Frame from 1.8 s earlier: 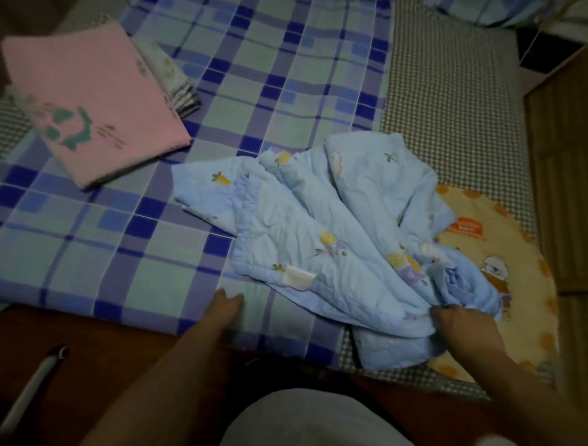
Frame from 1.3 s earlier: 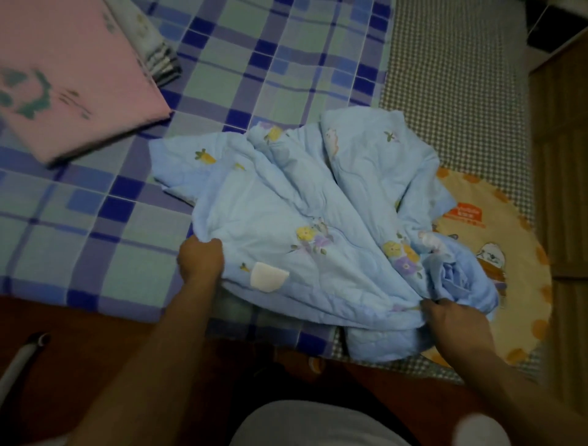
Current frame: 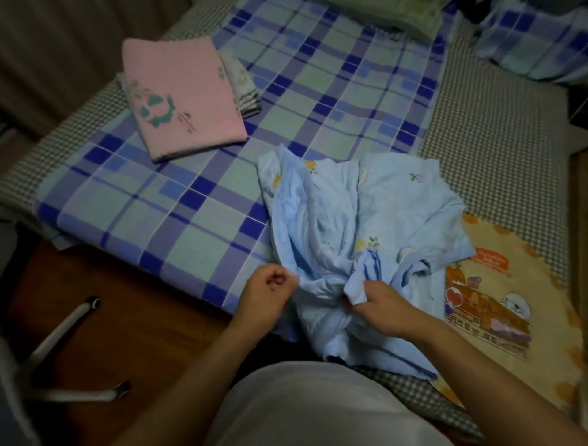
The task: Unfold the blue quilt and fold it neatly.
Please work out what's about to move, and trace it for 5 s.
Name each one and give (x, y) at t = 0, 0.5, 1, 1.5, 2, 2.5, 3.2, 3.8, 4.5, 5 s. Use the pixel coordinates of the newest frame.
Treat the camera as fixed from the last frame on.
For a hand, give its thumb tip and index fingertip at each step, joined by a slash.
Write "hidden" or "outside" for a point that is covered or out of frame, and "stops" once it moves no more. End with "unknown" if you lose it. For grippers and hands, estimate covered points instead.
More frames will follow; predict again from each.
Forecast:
light blue patterned quilt: (363, 244) (391, 262) (345, 273) (330, 273) (331, 276) (324, 283) (317, 288) (375, 291) (452, 166) (318, 105)
left hand: (294, 279)/(288, 287) (314, 312)/(318, 306) (246, 345)/(246, 330) (272, 346)/(274, 341) (279, 322)/(283, 327) (155, 350)/(162, 322) (173, 358)/(177, 355) (298, 123)/(311, 86) unknown
right hand: (344, 295)/(358, 312) (354, 297)/(376, 324) (340, 311)/(338, 289) (300, 340)/(281, 303) (296, 347)/(280, 308) (426, 390)/(426, 378) (423, 422)/(416, 413) (342, 411)/(361, 342) (410, 280)/(426, 272) (371, 272)/(389, 270)

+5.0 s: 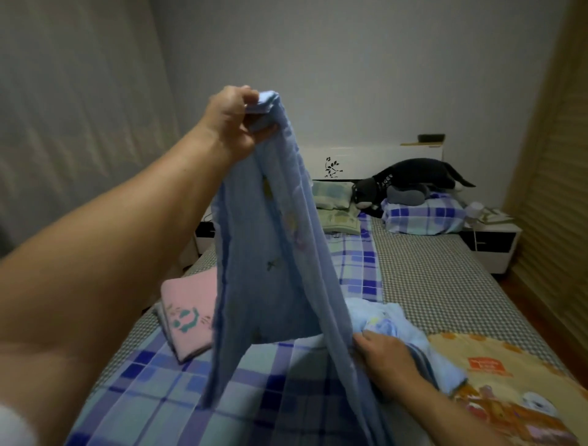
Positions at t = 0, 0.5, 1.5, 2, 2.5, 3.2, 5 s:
light blue patterned quilt: (294, 271) (287, 264) (269, 271) (360, 350) (355, 334) (344, 197) (301, 353)
left hand: (261, 105)/(258, 96) (279, 81)/(285, 75) (220, 91)/(225, 78) (181, 415)/(184, 420) (238, 256)/(243, 256) (215, 220)/(215, 211) outside/(200, 444)
right hand: (355, 358)/(363, 350) (314, 351)/(328, 351) (293, 353)/(302, 351) (456, 391)/(449, 377) (461, 292)/(464, 294) (461, 200)/(454, 198) outside

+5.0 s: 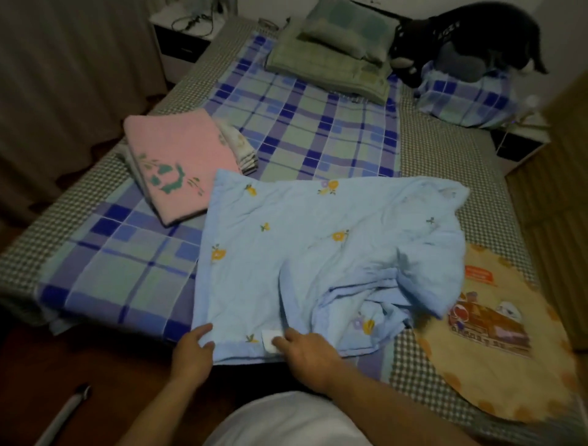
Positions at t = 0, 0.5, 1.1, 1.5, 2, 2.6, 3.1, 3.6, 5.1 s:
light blue patterned quilt: (331, 257) (329, 266) (320, 248) (316, 258) (318, 261) (314, 265) (316, 266) (315, 266) (339, 257)
left hand: (208, 345)/(209, 329) (213, 342)/(209, 335) (215, 339)/(223, 327) (239, 353)/(245, 338) (250, 346)/(255, 333) (236, 335)/(250, 330) (229, 331)/(246, 323) (249, 338)/(261, 326) (230, 313)/(231, 311)

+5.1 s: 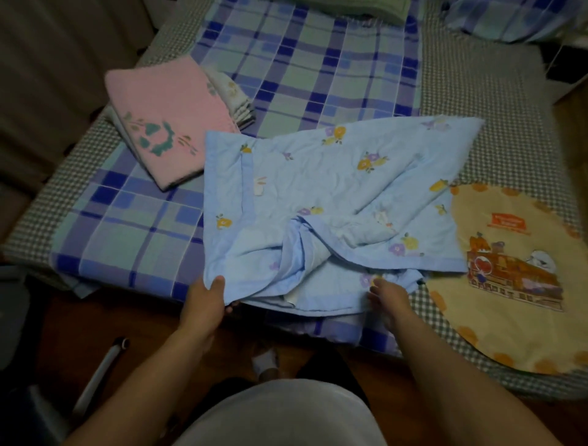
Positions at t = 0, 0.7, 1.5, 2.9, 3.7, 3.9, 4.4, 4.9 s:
light blue patterned quilt: (338, 213) (363, 216) (416, 192) outside outside outside outside outside
left hand: (220, 277)/(223, 275) (227, 286)/(228, 288) (339, 213)/(329, 164) outside outside/(567, 175) outside outside outside
right hand: (369, 281)/(369, 288) (456, 269)/(478, 262) (444, 225)/(429, 194) outside outside outside outside outside

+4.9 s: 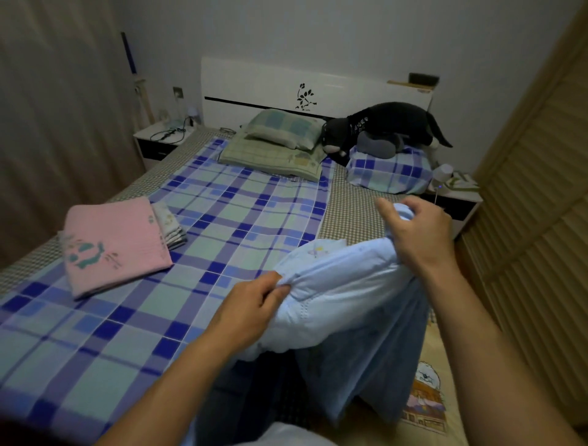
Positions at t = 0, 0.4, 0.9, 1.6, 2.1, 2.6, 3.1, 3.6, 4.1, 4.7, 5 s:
light blue patterned quilt: (349, 308) (338, 352) (330, 323) (293, 343) (286, 346) (286, 354) (263, 341) (252, 350) (249, 366) (262, 372) (259, 370)
left hand: (287, 286)/(273, 300) (324, 312)/(323, 307) (255, 365)/(251, 367) outside (208, 397)/(199, 406) (202, 434)/(194, 445) (142, 358)/(141, 372) (125, 340)/(119, 347) (113, 391)/(109, 391) outside outside
right hand: (381, 199)/(392, 224) (315, 341)/(299, 271) (367, 266)/(355, 266) outside/(340, 445) outside outside outside/(315, 440) outside outside outside outside

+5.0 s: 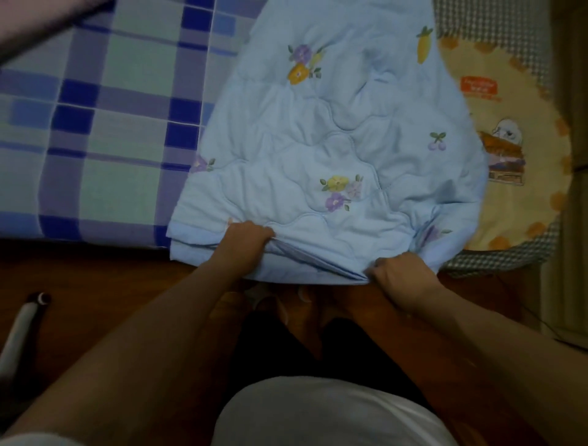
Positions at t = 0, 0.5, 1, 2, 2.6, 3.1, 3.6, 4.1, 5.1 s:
light blue patterned quilt: (340, 147) (337, 149) (333, 153) (328, 149) (366, 173) hidden hidden (328, 56) (327, 43)
left hand: (255, 250)/(263, 244) (248, 252)/(260, 246) (224, 262)/(222, 266) (152, 224)/(142, 214) (194, 299)/(200, 300) unknown
right hand: (382, 279)/(376, 278) (397, 291)/(388, 284) (383, 290)/(378, 288) (414, 313)/(395, 281) (470, 322)/(457, 322) unknown

